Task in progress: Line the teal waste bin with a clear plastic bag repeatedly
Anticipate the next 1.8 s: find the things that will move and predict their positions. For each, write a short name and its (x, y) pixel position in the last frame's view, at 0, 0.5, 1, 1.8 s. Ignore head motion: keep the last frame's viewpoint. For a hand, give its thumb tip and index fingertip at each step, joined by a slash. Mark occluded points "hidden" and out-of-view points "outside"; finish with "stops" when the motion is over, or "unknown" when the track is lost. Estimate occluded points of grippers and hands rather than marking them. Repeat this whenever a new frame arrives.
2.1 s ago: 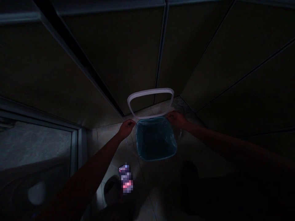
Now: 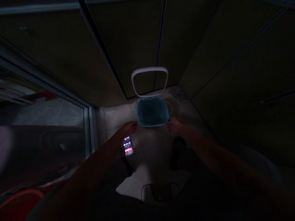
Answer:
left hand: (138, 121)/(136, 123) (137, 125)/(137, 125) (134, 119)/(133, 119) (142, 105)/(140, 99)
right hand: (168, 119)/(167, 122) (168, 118)/(165, 121) (169, 117)/(168, 115) (164, 107)/(164, 107)

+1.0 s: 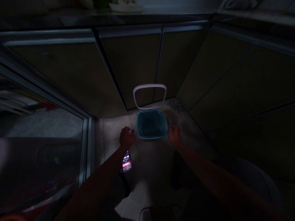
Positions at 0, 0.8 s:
left hand: (134, 130)/(133, 130) (142, 116)/(141, 111)
right hand: (169, 128)/(167, 127) (164, 119)/(164, 119)

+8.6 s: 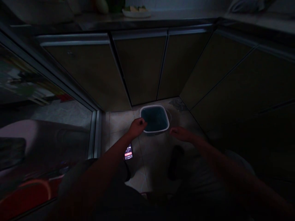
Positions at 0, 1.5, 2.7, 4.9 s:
white hinged rim of the teal bin: (154, 118) (154, 119) (154, 118) (151, 95)
left hand: (147, 123)/(143, 126) (143, 118)/(143, 118) (147, 149)/(152, 137) (139, 130)/(140, 123)

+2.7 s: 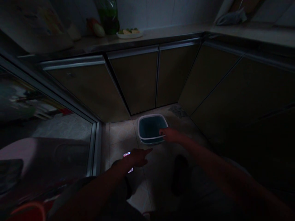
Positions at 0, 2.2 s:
white hinged rim of the teal bin: (153, 127) (149, 105)
left hand: (147, 162)/(151, 149) (138, 141)/(139, 134)
right hand: (165, 137)/(161, 136) (174, 134)/(168, 132)

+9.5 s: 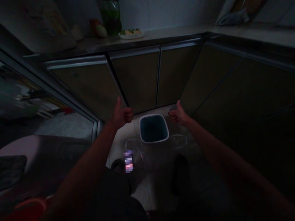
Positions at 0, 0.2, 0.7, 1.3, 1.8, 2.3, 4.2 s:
clear plastic bag: (156, 150) (156, 150) (156, 150) (156, 150) (156, 150) (156, 150) (169, 59)
white hinged rim of the teal bin: (154, 128) (154, 128) (154, 128) (153, 126) (152, 123) (150, 105) (148, 115)
left hand: (118, 97)/(123, 115) (119, 93)/(127, 110) (136, 106)/(131, 112) (134, 147)/(133, 145) unknown

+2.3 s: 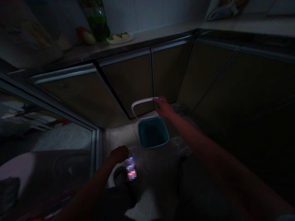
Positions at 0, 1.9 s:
clear plastic bag: (157, 157) (154, 60)
white hinged rim of the teal bin: (146, 108) (141, 122)

